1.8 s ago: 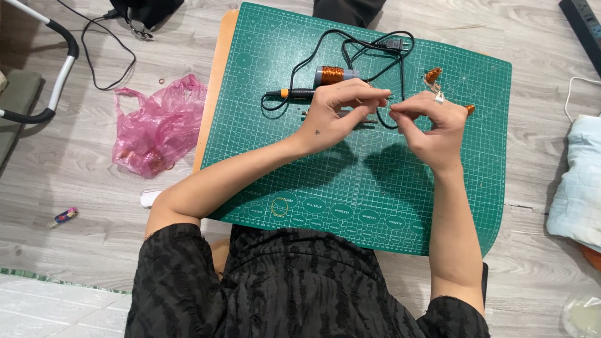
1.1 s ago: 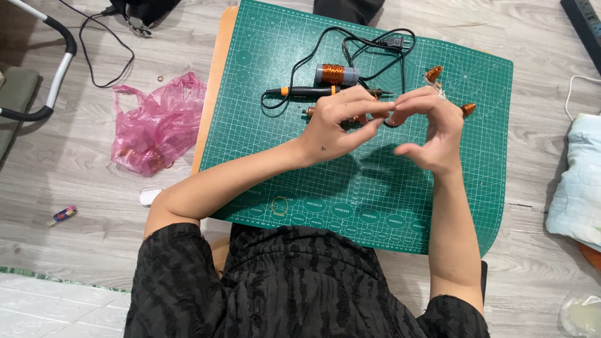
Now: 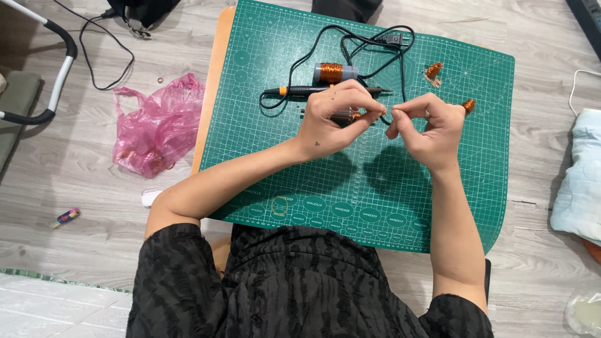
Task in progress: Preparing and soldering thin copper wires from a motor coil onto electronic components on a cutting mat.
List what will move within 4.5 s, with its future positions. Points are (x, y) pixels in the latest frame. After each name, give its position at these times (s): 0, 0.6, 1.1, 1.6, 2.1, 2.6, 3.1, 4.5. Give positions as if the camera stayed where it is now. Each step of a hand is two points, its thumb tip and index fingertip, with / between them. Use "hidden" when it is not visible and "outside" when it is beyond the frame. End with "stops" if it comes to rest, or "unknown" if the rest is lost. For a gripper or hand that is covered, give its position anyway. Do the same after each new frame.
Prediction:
thin copper wire strand: (389, 112) (386, 114) (383, 115) (385, 111) (391, 110) (387, 103) stops
left hand: (377, 112)/(383, 112) (376, 110)/(385, 114) (377, 110)/(385, 111) (374, 98)/(384, 78) (372, 109)/(386, 78) (374, 96)/(379, 81) (376, 93)/(381, 88) (372, 100)/(385, 91)
right hand: (394, 108)/(393, 111) (387, 113)/(385, 109) (385, 119)/(377, 116) (389, 118)/(387, 115) (400, 110)/(394, 104) (394, 110)/(392, 95) (389, 102)/(391, 88) (390, 106)/(410, 73)

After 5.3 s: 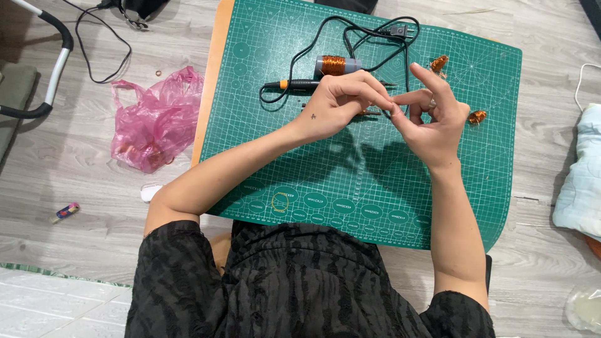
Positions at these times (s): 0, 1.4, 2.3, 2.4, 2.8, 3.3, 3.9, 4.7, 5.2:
thin copper wire strand: (392, 104) (391, 102) (382, 115) (379, 120) (381, 124) (381, 116) (390, 97) (397, 101) (424, 79)
left hand: (367, 98)/(390, 108) (378, 110)/(387, 108) (374, 109)/(376, 110) (371, 110)/(377, 110) (372, 109)/(384, 109) (372, 106)/(377, 98) (376, 104)/(374, 96) (350, 54)/(360, 57) (349, 65)/(354, 54)
right hand: (394, 100)/(413, 63) (393, 102)/(425, 62) (384, 119)/(412, 61) (384, 122)/(407, 61) (386, 127)/(396, 66) (387, 123)/(399, 67) (394, 106)/(395, 98) (403, 111)/(402, 102) (430, 86)/(428, 76)

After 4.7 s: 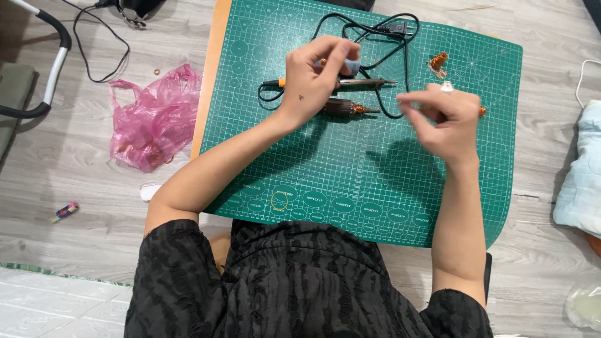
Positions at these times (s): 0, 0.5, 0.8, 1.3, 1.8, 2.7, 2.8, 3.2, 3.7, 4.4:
thin copper wire strand: (398, 97) (426, 74) (400, 89) (382, 90) (377, 103) stops
left hand: (349, 49)/(360, 52) (349, 60)/(353, 49) (370, 99)/(385, 57) (366, 87)/(373, 84) (374, 101)/(369, 103) (378, 95)/(384, 87) (378, 95)/(383, 87) (378, 99)/(383, 86) (372, 100)/(383, 94) (375, 102)/(384, 91)
right hand: (404, 107)/(403, 98) (431, 81)/(430, 71) (409, 98)/(403, 86) (400, 100)/(386, 95) (378, 103)/(375, 99) (374, 113)/(376, 107) (375, 112)/(375, 108) (380, 113)/(379, 108) (379, 118)/(378, 112) (379, 118)/(379, 112)

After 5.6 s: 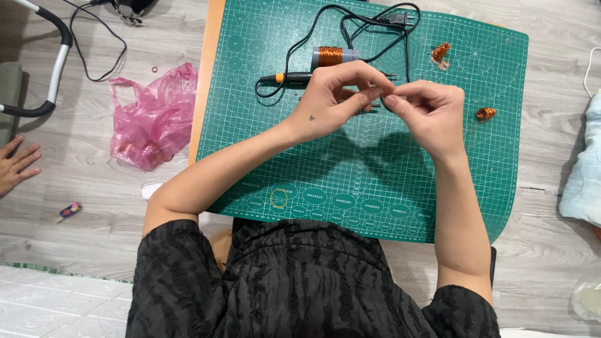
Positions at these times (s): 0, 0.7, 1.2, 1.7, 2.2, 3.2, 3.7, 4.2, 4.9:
thin copper wire strand: (387, 93) (389, 92) (378, 102) (398, 86) (386, 88) (384, 94) (386, 91) (381, 93) (377, 92)
left hand: (379, 95)/(388, 89) (380, 103)/(383, 102) (370, 81)/(373, 84) (380, 103)/(382, 100) (379, 98)/(382, 88) (380, 103)/(377, 98) (382, 102)/(380, 87) (376, 94)/(373, 92) (373, 86)/(371, 89)
right hand: (388, 101)/(391, 94) (394, 93)/(396, 87) (386, 107)/(385, 103) (400, 86)/(401, 79) (395, 94)/(394, 88) (385, 96)/(386, 92) (386, 95)/(388, 91) (382, 96)/(388, 93) (381, 98)/(382, 98)

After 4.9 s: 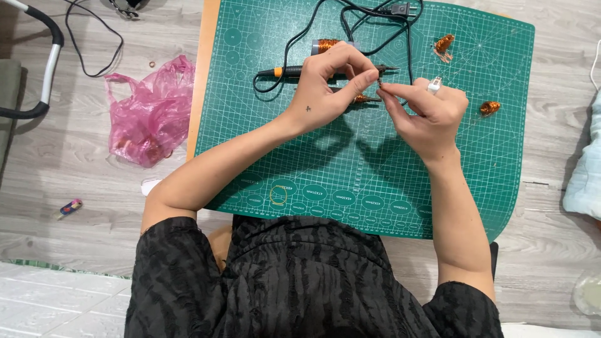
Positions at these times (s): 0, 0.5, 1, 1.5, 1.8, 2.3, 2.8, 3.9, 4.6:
thin copper wire strand: (379, 83) (378, 83) (381, 88) (376, 95) (374, 101) (377, 101) (378, 89) (379, 76) (387, 80)
left hand: (374, 77)/(373, 80) (372, 77)/(377, 76) (373, 95)/(377, 87) (369, 97)/(372, 96) (371, 96)/(374, 102) (378, 106)/(370, 105) (374, 96)/(377, 87) (374, 79)/(371, 68) (378, 90)/(380, 65)
right hand: (383, 89)/(385, 89) (390, 82)/(386, 89) (390, 82)/(384, 88) (381, 88)/(385, 95) (381, 94)/(382, 107) (382, 95)/(379, 99) (383, 92)/(383, 90) (394, 91)/(391, 83) (399, 84)/(399, 80)

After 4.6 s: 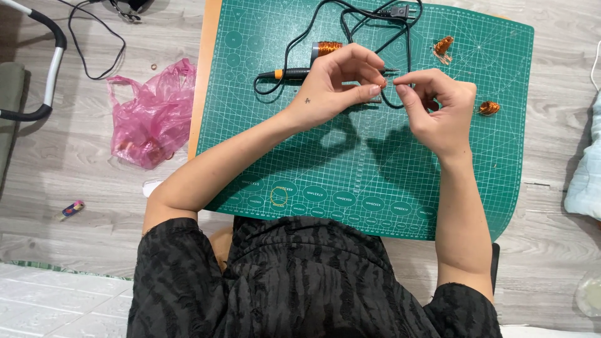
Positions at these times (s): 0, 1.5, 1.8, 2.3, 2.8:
left hand: (377, 93)/(379, 69) (373, 83)/(377, 69) (373, 81)/(378, 66) (380, 97)/(381, 75) (376, 109)/(382, 91)
right hand: (398, 87)/(398, 84) (390, 92)/(387, 87) (390, 92)/(387, 86) (398, 79)/(396, 77) (402, 75)/(399, 79)

